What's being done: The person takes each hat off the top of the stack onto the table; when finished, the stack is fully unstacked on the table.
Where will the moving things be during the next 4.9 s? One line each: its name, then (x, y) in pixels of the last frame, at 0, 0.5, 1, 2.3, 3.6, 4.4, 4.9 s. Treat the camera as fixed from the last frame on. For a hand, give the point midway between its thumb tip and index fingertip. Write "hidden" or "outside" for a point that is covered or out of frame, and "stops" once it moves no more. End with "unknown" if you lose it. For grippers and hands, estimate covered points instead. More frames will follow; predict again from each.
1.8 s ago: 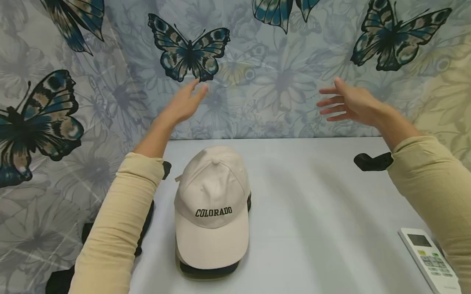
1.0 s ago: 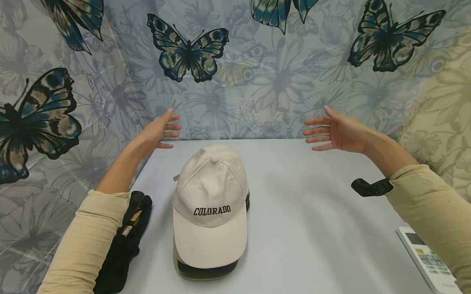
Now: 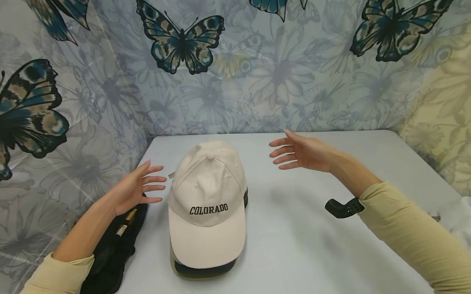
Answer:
cream COLORADO cap: (208, 203) (208, 203) (208, 203) (207, 203) (211, 199) (220, 190) (234, 179)
left hand: (162, 164) (166, 184) (170, 194) (168, 201) (169, 197) (175, 191) (190, 181)
right hand: (284, 140) (264, 147) (247, 151) (234, 167) (239, 158) (251, 145) (266, 132)

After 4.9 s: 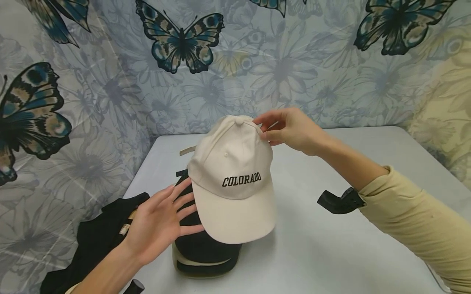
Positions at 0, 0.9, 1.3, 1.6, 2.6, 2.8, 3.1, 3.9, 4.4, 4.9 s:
cream COLORADO cap: (234, 178) (277, 166) (292, 171) (301, 175) (317, 196) (325, 202) (331, 210) (346, 218) (356, 219) (360, 220)
left hand: (189, 181) (245, 174) (260, 182) (271, 191) (289, 205) (296, 211) (303, 217) (324, 225) (337, 229) (340, 226)
right hand: (265, 130) (310, 118) (319, 120) (327, 126) (337, 148) (343, 152) (352, 158) (375, 167) (384, 168) (389, 171)

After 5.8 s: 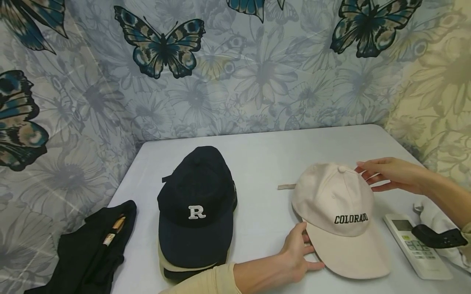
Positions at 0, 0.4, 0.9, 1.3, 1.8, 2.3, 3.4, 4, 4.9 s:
navy cap with white R: (197, 207) (197, 207) (197, 207) (197, 207) (197, 207) (197, 207) (197, 207) (192, 204) (184, 206)
left hand: (317, 227) (308, 226) (303, 212) (272, 192) (219, 180) (177, 180) (155, 212) (162, 216) (152, 222)
right hand: (364, 169) (364, 169) (360, 154) (340, 145) (312, 141) (283, 145) (240, 180) (231, 186) (231, 165)

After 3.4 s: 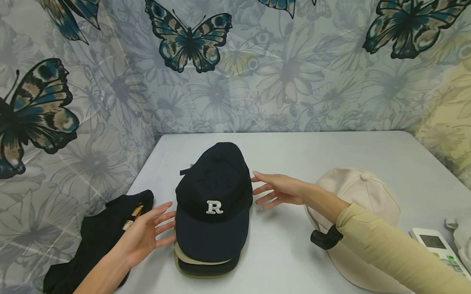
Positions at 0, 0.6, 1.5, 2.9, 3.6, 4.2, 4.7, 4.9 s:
navy cap with white R: (213, 202) (210, 201) (202, 202) (201, 202) (200, 203) (201, 200) (204, 197) (207, 193)
left hand: (173, 205) (180, 210) (170, 215) (171, 217) (170, 217) (170, 213) (172, 208) (175, 205)
right hand: (259, 179) (249, 185) (250, 164) (235, 163) (230, 169) (228, 168) (231, 163) (236, 159)

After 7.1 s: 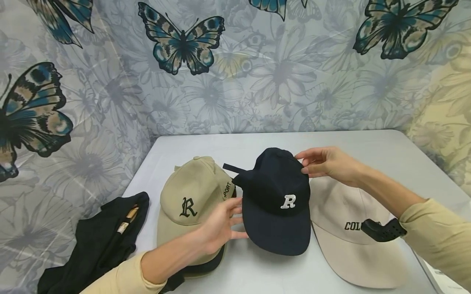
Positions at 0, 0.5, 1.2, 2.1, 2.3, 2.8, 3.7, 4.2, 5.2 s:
navy cap with white R: (276, 200) (274, 212) (273, 220) stops
khaki cap with gothic R: (194, 210) (194, 210) (194, 210) (194, 210) (194, 210) (194, 210) (183, 210) stops
left hand: (254, 199) (252, 210) (248, 223) (247, 223) (247, 224) (242, 224) (236, 232) (204, 223) (149, 219)
right hand: (307, 166) (306, 178) (303, 185) (266, 156) (249, 158) (227, 169) (219, 171) (218, 165) (204, 170)

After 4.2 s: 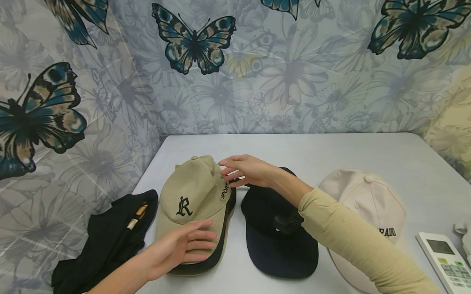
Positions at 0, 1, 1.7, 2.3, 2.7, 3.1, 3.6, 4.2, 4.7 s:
khaki cap with gothic R: (192, 208) (190, 207) (189, 205) (190, 197) (194, 186) (207, 165) (220, 135) (224, 118) (222, 119)
left hand: (213, 222) (159, 216) (157, 215) (157, 209) (161, 195) (175, 172) (191, 142) (200, 117) (196, 115)
right hand: (227, 164) (213, 169) (212, 169) (215, 159) (225, 149) (242, 128) (255, 102) (257, 90) (253, 94)

